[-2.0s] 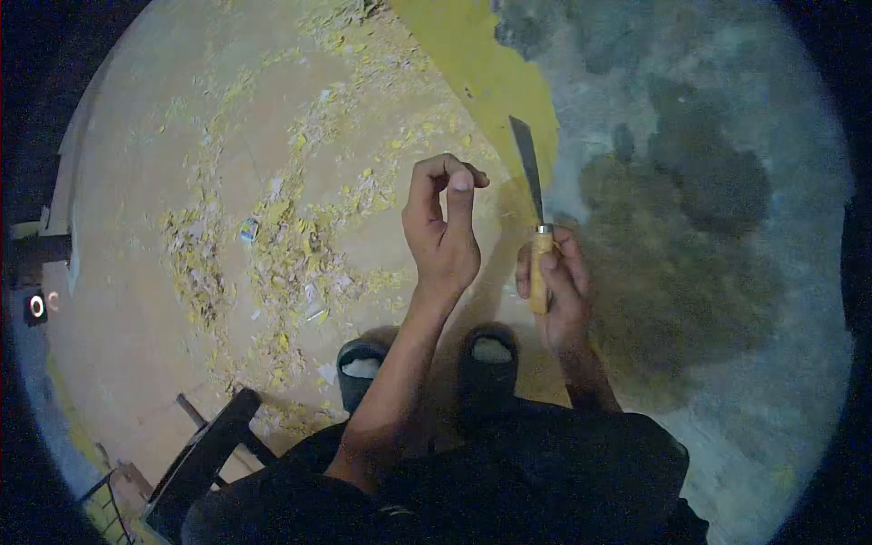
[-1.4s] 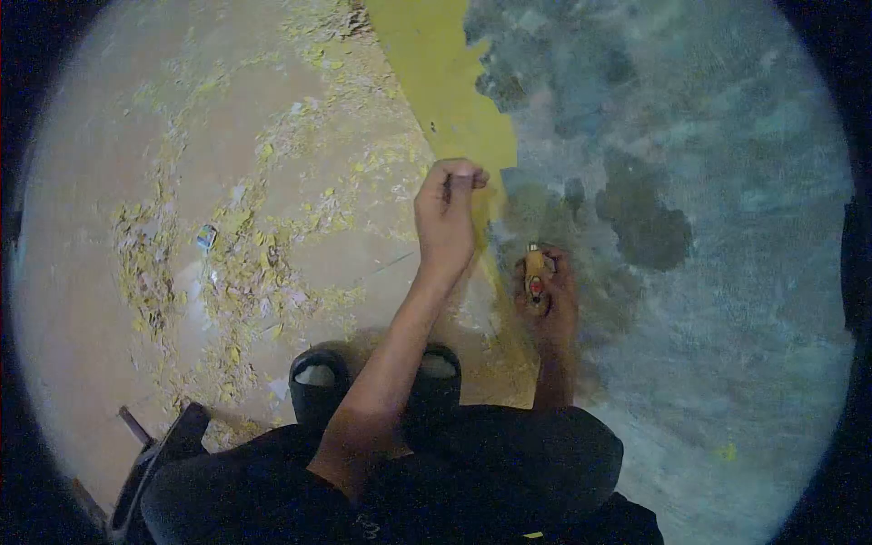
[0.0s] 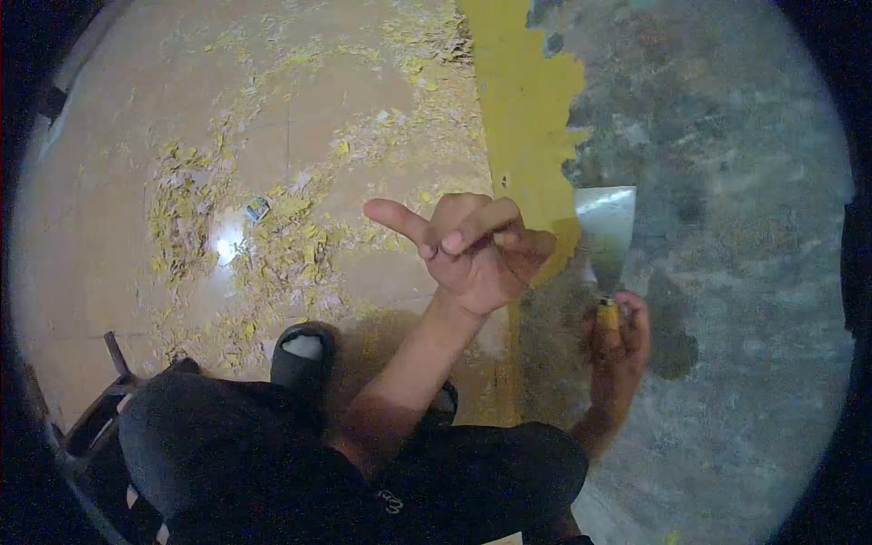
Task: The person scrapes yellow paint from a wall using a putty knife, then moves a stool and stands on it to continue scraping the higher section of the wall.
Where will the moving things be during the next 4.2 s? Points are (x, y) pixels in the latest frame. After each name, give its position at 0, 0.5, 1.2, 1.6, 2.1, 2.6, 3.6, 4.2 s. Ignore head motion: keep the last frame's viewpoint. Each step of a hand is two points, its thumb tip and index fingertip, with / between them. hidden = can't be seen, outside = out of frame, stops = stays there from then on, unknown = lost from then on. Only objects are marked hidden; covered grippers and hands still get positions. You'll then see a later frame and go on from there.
putty knife with wooden handle: (606, 272) (615, 267) (581, 310) (575, 312) (571, 301) (566, 290) (576, 294) (552, 270)
left hand: (368, 206)/(421, 252) (389, 136)/(405, 178) (596, 305)/(575, 276) (581, 290)/(573, 267) (577, 277)/(574, 256) (570, 279)/(567, 256) (578, 270)/(575, 250) (567, 244)/(565, 225)
right hand: (610, 317)/(615, 295) (626, 313)/(637, 294) (579, 344)/(587, 326) (576, 331)/(579, 314) (568, 319)/(567, 312) (559, 310)/(559, 308) (569, 313)/(571, 314) (550, 279)/(545, 280)

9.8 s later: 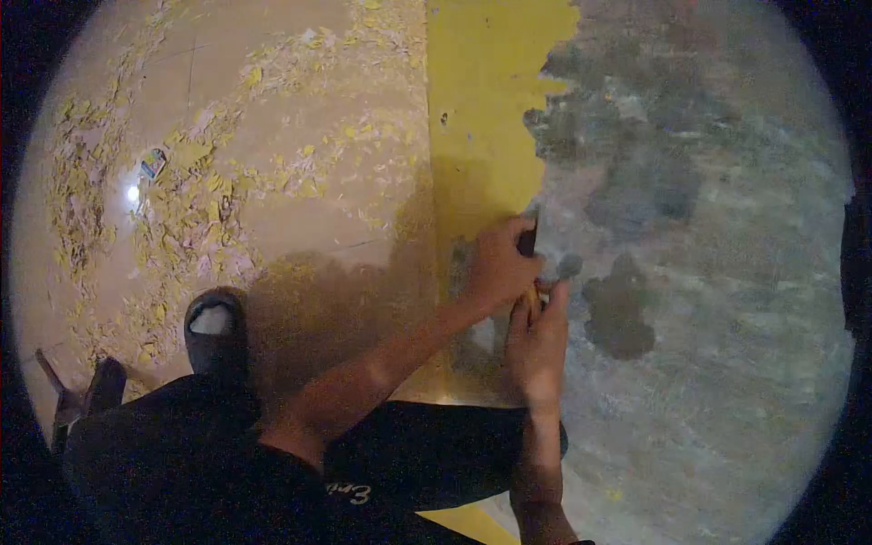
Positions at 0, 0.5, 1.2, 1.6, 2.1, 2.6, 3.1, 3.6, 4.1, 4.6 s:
putty knife with wooden handle: (531, 272) (523, 273) (506, 263) (495, 273) (503, 270) (506, 273) (508, 266) (511, 274) (503, 289) (494, 274)
left hand: (532, 253)/(526, 226) (528, 258)/(523, 237) (513, 256)/(511, 231) (497, 265)/(492, 238) (506, 252)/(505, 228) (513, 257)/(518, 233) (514, 250)/(514, 227) (512, 250)/(516, 225) (509, 278)/(508, 248) (499, 272)/(494, 240)
right hand: (520, 293)/(533, 282) (514, 287)/(524, 281) (504, 283)/(510, 271) (489, 307)/(501, 290) (497, 302)/(510, 289) (501, 307)/(511, 294) (501, 294)/(516, 279) (505, 293)/(516, 286) (490, 313)/(504, 301) (501, 302)/(495, 299)

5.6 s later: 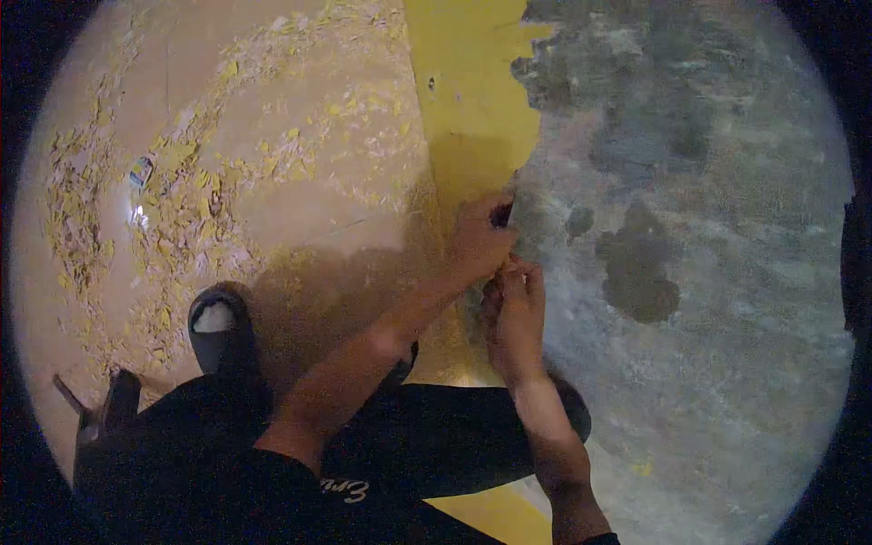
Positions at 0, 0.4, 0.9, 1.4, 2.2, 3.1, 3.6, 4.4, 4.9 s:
putty knife with wooden handle: (503, 238) (497, 229) (480, 233) (488, 217) (470, 223) (508, 252) (507, 240) (500, 239) (498, 232)
left hand: (505, 224)/(504, 199) (504, 220)/(503, 197) (487, 214)/(480, 184) (480, 173)/(476, 163) (434, 136)/(443, 142) (504, 271)/(507, 221) (505, 229)/(507, 195) (500, 212)/(501, 189) (510, 230)/(500, 197)
right hand: (510, 260)/(502, 263) (511, 253)/(502, 254) (483, 244)/(487, 250) (493, 247)/(494, 236) (498, 268)/(468, 263) (515, 276)/(508, 269) (508, 257)/(504, 255) (500, 242)/(496, 244) (499, 259)/(495, 259)

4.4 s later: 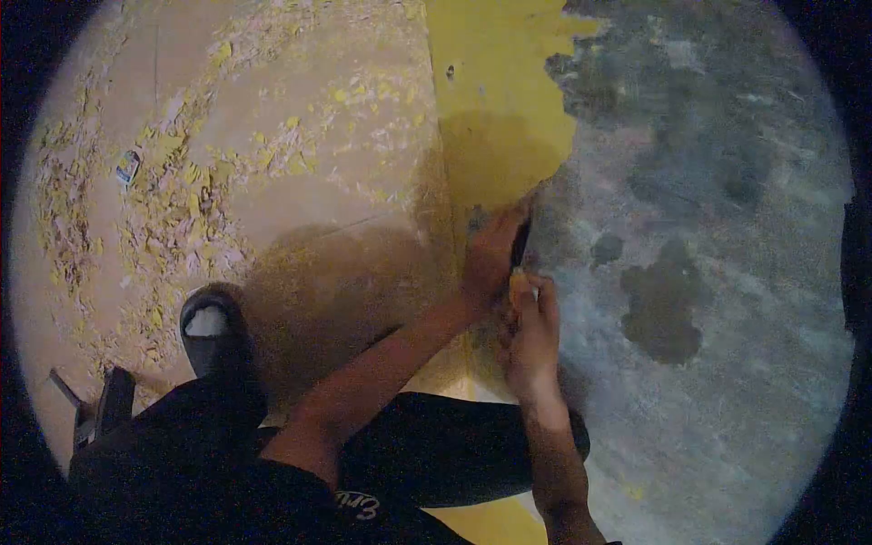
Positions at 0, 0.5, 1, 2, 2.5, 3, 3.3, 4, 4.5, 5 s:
putty knife with wooden handle: (519, 262) (517, 253) (512, 245) (509, 252) (517, 257) (518, 263) (516, 254) (513, 248) (506, 250) (497, 256)
left hand: (521, 229)/(524, 203) (530, 250)/(522, 211) (518, 245)/(514, 209) (525, 256)/(523, 228) (547, 243)/(508, 205) (549, 259)/(515, 203) (547, 234)/(515, 186) (547, 236)/(524, 194) (524, 248)/(522, 213) (509, 233)/(512, 209)
right hand: (521, 269)/(515, 268) (517, 285)/(512, 284) (517, 281)/(507, 283) (514, 296)/(509, 303) (515, 279)/(510, 278) (510, 298)/(508, 285) (510, 268)/(510, 262) (512, 274)/(506, 272) (508, 276)/(503, 274) (496, 274)/(493, 272)

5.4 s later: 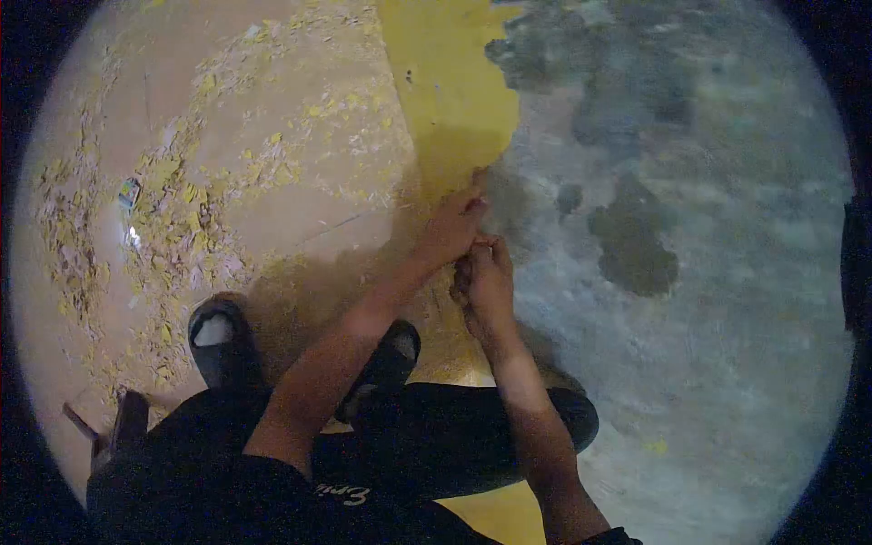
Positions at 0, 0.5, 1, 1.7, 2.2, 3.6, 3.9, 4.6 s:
putty knife with wooden handle: (478, 229) (512, 206) (499, 199) (385, 335) (225, 423) (473, 509) outside (562, 428)
dark plastic stool: (120, 429) (120, 429) (120, 429) (120, 429) (120, 429) (209, 479) (301, 521) (676, 442)
left hand: (479, 207)/(477, 190) (494, 163)/(493, 138) (480, 142)/(477, 111) (280, 220)/(302, 233) outside unknown
right hand: (477, 241)/(469, 240) (509, 252)/(524, 227) (510, 276)/(534, 229) (435, 367)/(459, 344) (259, 483)/(270, 461) outside/(408, 534) outside/(554, 536) (524, 474)/(542, 438)

